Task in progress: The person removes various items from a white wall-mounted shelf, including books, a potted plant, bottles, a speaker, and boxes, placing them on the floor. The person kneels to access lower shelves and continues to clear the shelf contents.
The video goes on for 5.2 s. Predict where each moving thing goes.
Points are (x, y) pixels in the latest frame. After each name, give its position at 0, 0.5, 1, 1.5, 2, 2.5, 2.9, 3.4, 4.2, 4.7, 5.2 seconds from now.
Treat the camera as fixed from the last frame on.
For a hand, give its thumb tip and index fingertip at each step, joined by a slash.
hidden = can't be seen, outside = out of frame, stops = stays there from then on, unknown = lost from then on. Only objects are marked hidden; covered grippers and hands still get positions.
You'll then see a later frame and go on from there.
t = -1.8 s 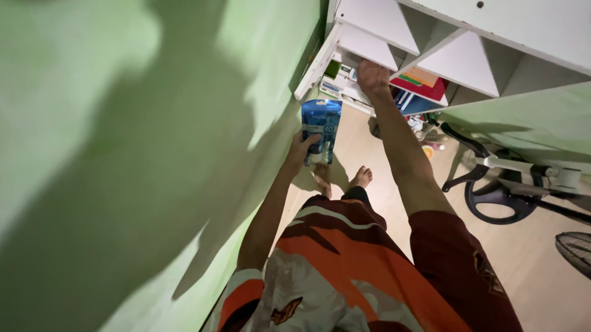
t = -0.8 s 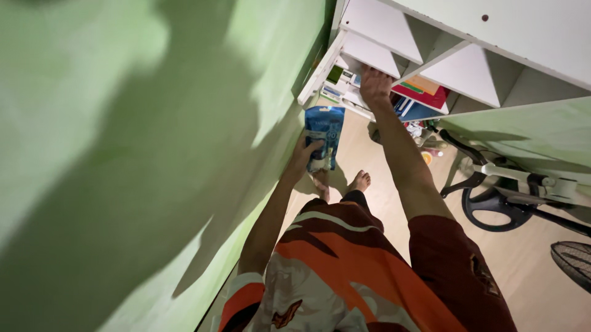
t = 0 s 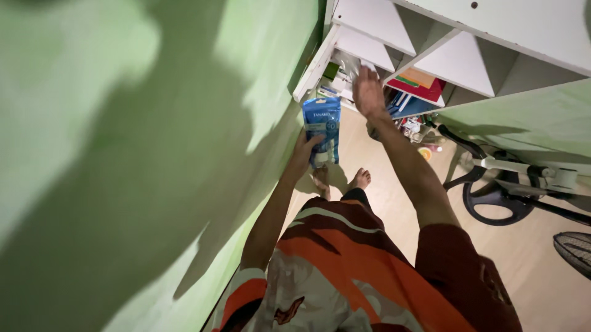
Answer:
blue floss pick pouch: (322, 129) (324, 119) (352, 101) (358, 89) (352, 91) (354, 97) (355, 97) (345, 103) (343, 97) (346, 95) (349, 124)
clear plastic packet: (351, 66) (376, 100) (378, 85) (361, 90) (343, 101) (346, 115) (343, 114) (337, 120) (331, 111) (334, 110) (336, 137)
hex key set in red holder: hidden hidden hidden hidden hidden hidden hidden hidden hidden (364, 72) (378, 149)
left hand: (321, 136)/(321, 127) (330, 124)/(329, 116) (361, 114)/(360, 104) (347, 98)/(359, 98) (339, 108)/(352, 105) (340, 103)/(354, 101) (339, 105)/(351, 104) (333, 112)/(344, 113) (332, 101)/(337, 100) (335, 102)/(339, 100) (338, 128)/(339, 127)
right hand: (360, 76)/(363, 65) (369, 109)/(365, 103) (376, 101)/(385, 89) (364, 110)/(380, 93) (354, 124)/(355, 107) (386, 113)/(375, 107) (371, 120)/(370, 111) (364, 117)/(364, 112) (358, 54)/(372, 46) (358, 64)/(376, 59) (371, 143)/(372, 140)

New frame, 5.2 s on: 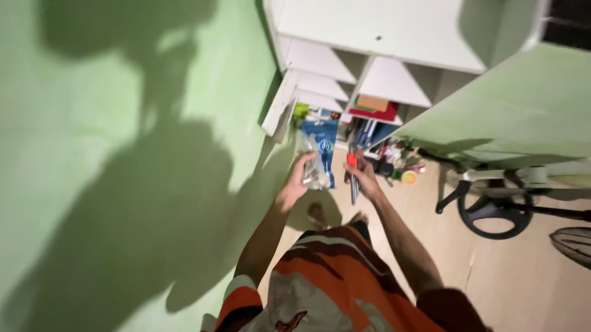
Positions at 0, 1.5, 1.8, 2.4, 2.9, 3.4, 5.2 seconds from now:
blue floss pick pouch: (321, 150) (426, 191) (417, 180) (407, 192) (412, 197) (414, 195) hidden
clear plastic packet: (312, 163) (417, 198) (409, 186) (402, 195) (408, 199) (408, 194) hidden
hex key set in red holder: (353, 170) (449, 206) (436, 190) (419, 194) (420, 200) (421, 199) hidden
left hand: (312, 155)/(314, 154) (425, 195)/(423, 190) (414, 181)/(412, 174) (407, 193)/(404, 186) (411, 196)/(407, 189) (414, 196)/(407, 183) (339, 161)/(341, 155)
right hand: (345, 165)/(347, 162) (455, 205)/(453, 197) (441, 189)/(437, 184) (417, 192)/(417, 187) (419, 195)/(418, 190) (416, 199)/(419, 196) unknown

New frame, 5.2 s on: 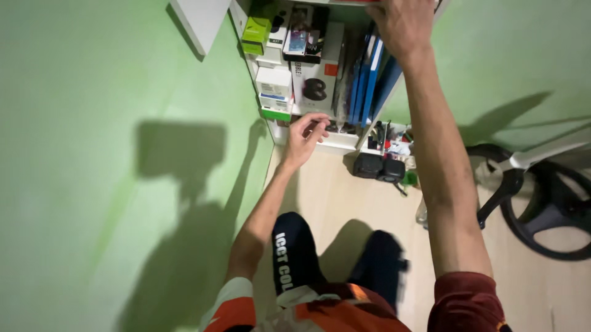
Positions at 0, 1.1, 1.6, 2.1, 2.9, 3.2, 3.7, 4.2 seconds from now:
stack of tan and red notebooks: hidden (403, 173) (417, 207) (402, 209) (395, 216) stops
blue Focus record book: (388, 83) (388, 83) (388, 83) (388, 83) (388, 83) (388, 83) (372, 99) (384, 124)
left hand: (325, 125)/(328, 116) (388, 176)/(385, 154) (379, 179)/(375, 164) (379, 147)/(383, 143) (373, 89)/(376, 84) (350, 111)/(351, 104) (355, 125)/(360, 121) (349, 149)/(342, 146)

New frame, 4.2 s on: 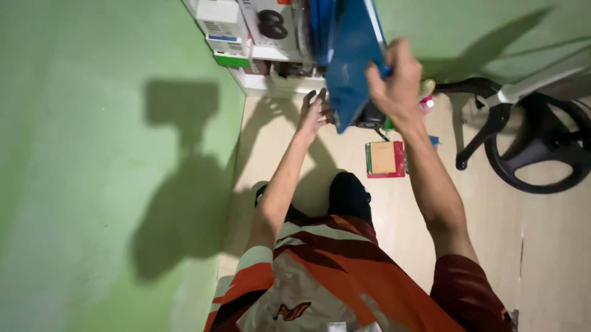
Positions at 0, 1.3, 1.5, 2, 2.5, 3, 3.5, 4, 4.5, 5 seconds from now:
blue Focus record book: (356, 60) (354, 111) (355, 122) (312, 134) (296, 126) (299, 126) (295, 120) (305, 130) (302, 141) (282, 157)
blue and green hardcover books: (320, 28) (320, 28) (320, 28) (320, 28) (327, 25) (350, 19) (385, 47) (364, 111) (336, 133) (309, 142)
left hand: (324, 94)/(318, 91) (350, 188)/(356, 163) (329, 143)/(312, 106) (298, 148)/(296, 140) (279, 142)/(281, 137) (279, 140)/(276, 134) (280, 132)/(281, 127) (300, 131)/(300, 129) (318, 144)/(313, 142) (293, 144)/(290, 137)
right hand: (375, 61)/(393, 59) (381, 119)/(375, 106) (383, 129)/(377, 112) (350, 108)/(345, 94) (317, 27)/(337, 5) (338, 23)/(365, 7) (380, 64)/(418, 44) (387, 97)/(392, 89) (358, 118)/(359, 112) (328, 147)/(332, 144)

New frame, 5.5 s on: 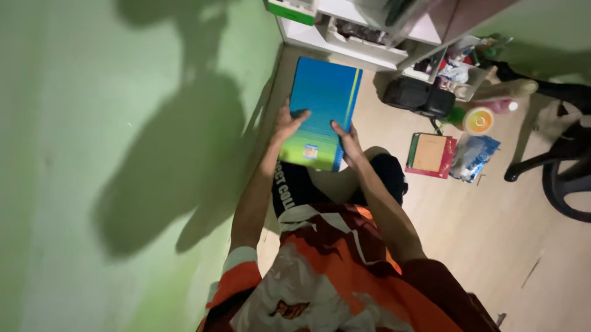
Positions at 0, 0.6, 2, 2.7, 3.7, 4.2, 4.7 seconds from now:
blue and green hardcover books: (320, 113) (298, 107) (292, 76) stops
white spiral notebook with plastic sleeve: (402, 14) (402, 14) outside outside (317, 119) (296, 109) (285, 103)
left hand: (313, 111)/(299, 91) (286, 128)/(281, 115) (424, 23)/outside (422, 25)/outside (310, 117)/(300, 98) (285, 113)/(270, 91) (301, 131)/(296, 110)
right hand: (332, 123)/(335, 115) (301, 110)/(312, 99) (405, 4)/outside (429, 34)/(445, 24) (332, 123)/(332, 116) (305, 111)/(306, 102) (292, 105)/(302, 100)

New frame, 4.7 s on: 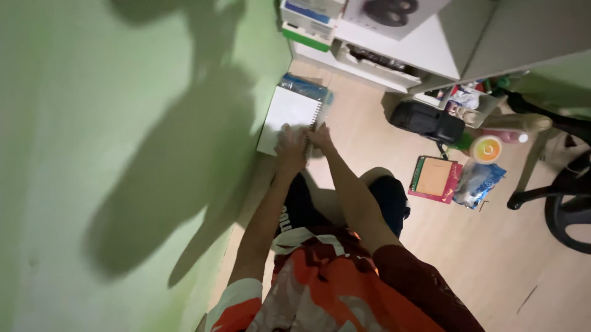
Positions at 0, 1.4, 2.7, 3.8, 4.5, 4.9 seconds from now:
white tray of small metal items: (379, 65) (386, 74) (364, 100) (471, 264) (463, 252) (477, 250)
left hand: (306, 151)/(302, 129) (345, 79)/(340, 51) (322, 102)/(321, 95) (465, 246)/(480, 236) (450, 174)/(461, 158) (382, 135)/(384, 116)
right hand: (299, 124)/(308, 119) (401, 85)/(406, 69) (395, 120)/(404, 123) (465, 289)/(471, 288) (472, 268)/(462, 280) (473, 216)/(492, 208)

